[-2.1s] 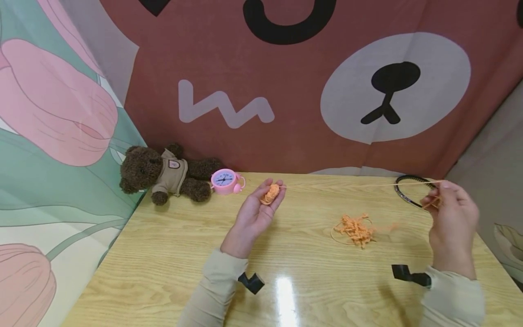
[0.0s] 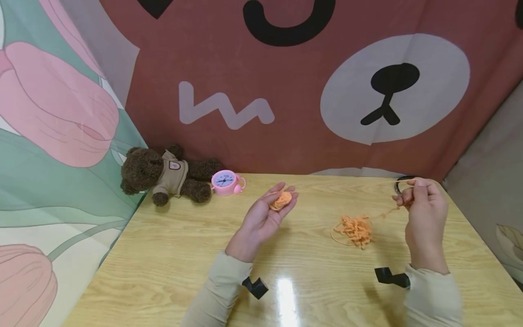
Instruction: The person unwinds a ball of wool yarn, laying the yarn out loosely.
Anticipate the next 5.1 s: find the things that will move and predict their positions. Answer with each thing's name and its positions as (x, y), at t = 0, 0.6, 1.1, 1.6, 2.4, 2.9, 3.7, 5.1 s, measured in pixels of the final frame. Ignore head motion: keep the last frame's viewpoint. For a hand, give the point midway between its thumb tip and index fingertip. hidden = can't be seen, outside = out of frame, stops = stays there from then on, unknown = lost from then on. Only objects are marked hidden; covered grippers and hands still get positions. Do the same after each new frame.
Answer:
orange yarn ball: (281, 201) (269, 193) (275, 197) (288, 204) (289, 204) (279, 199) (273, 197) (295, 209)
left hand: (285, 187) (271, 182) (277, 185) (292, 192) (292, 191) (282, 186) (276, 184) (301, 196)
right hand: (415, 180) (444, 184) (382, 191) (345, 203) (316, 210) (350, 193) (413, 183) (319, 213)

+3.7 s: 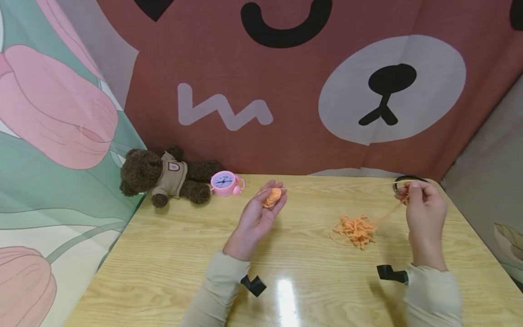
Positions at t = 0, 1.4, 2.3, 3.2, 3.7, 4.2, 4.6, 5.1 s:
orange yarn ball: (272, 197) (294, 210) (278, 199) (279, 200) (294, 210) (288, 207) (285, 203) (277, 199)
left hand: (275, 184) (299, 196) (280, 186) (282, 188) (298, 196) (294, 193) (289, 190) (278, 185)
right hand: (411, 183) (317, 213) (373, 186) (367, 193) (319, 205) (327, 201) (344, 193) (382, 183)

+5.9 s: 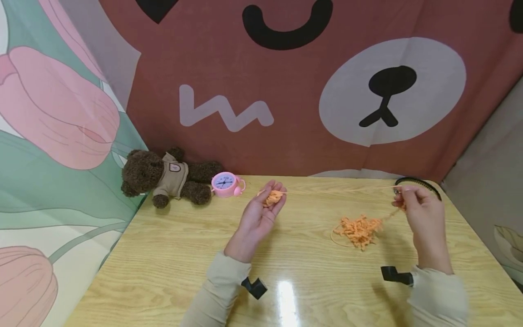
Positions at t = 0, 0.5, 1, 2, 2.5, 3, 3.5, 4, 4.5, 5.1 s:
orange yarn ball: (274, 198) (292, 210) (288, 207) (283, 203) (280, 200) (280, 201) (292, 206) (289, 199) (278, 199) (282, 195)
left hand: (275, 184) (298, 197) (292, 193) (288, 190) (287, 190) (286, 190) (302, 195) (292, 191) (280, 190) (288, 194)
right hand: (402, 188) (325, 202) (331, 202) (395, 180) (398, 180) (363, 192) (310, 209) (344, 191) (356, 187) (359, 186)

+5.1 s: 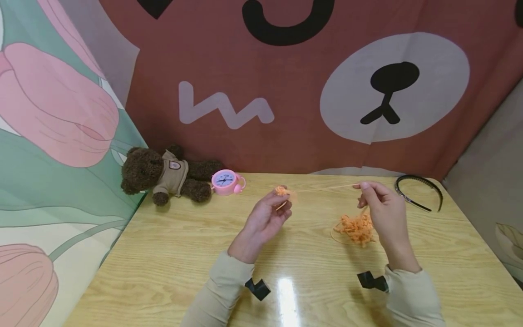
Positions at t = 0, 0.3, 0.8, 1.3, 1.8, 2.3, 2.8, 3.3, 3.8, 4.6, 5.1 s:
orange yarn ball: (283, 193) (284, 188) (292, 194) (300, 198) (300, 194) (288, 188) (281, 186) (295, 195) (301, 202) (312, 202) (290, 190)
left hand: (289, 192) (285, 188) (298, 192) (307, 196) (301, 194) (286, 183) (279, 180) (298, 193) (307, 201) (305, 198) (286, 187)
right hand: (360, 184) (362, 183) (334, 197) (320, 208) (360, 183) (376, 180) (368, 183) (334, 195) (313, 208) (330, 203) (347, 188)

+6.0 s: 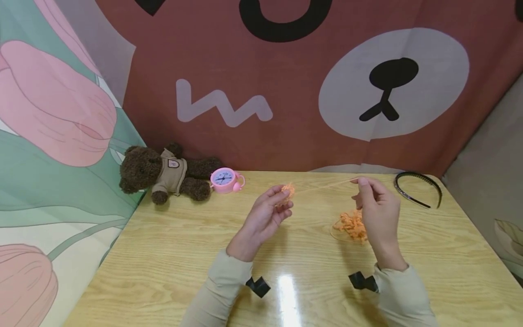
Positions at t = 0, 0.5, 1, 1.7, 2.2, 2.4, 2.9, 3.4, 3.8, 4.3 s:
orange yarn ball: (288, 192) (272, 193) (287, 199) (303, 204) (305, 207) (305, 210) (310, 209) (312, 210) (301, 197) (292, 203)
left hand: (290, 190) (274, 181) (285, 189) (306, 206) (308, 207) (312, 211) (308, 206) (311, 206) (293, 190) (298, 191)
right hand: (359, 180) (399, 175) (333, 188) (310, 206) (321, 205) (316, 204) (319, 202) (318, 203) (323, 198) (303, 213)

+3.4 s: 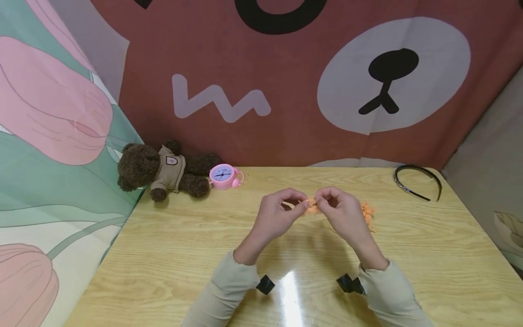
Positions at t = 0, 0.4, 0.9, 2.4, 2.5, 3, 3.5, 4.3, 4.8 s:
orange yarn ball: (311, 206) (300, 193) (292, 199) (324, 223) (315, 224) (294, 219) (283, 187) (281, 187) (270, 180)
left hand: (311, 201) (292, 186) (297, 187) (318, 201) (325, 207) (312, 207) (283, 177) (278, 172) (267, 169)
right hand: (318, 199) (322, 194) (302, 209) (332, 194) (325, 199) (403, 166) (431, 167) (329, 191) (397, 168)

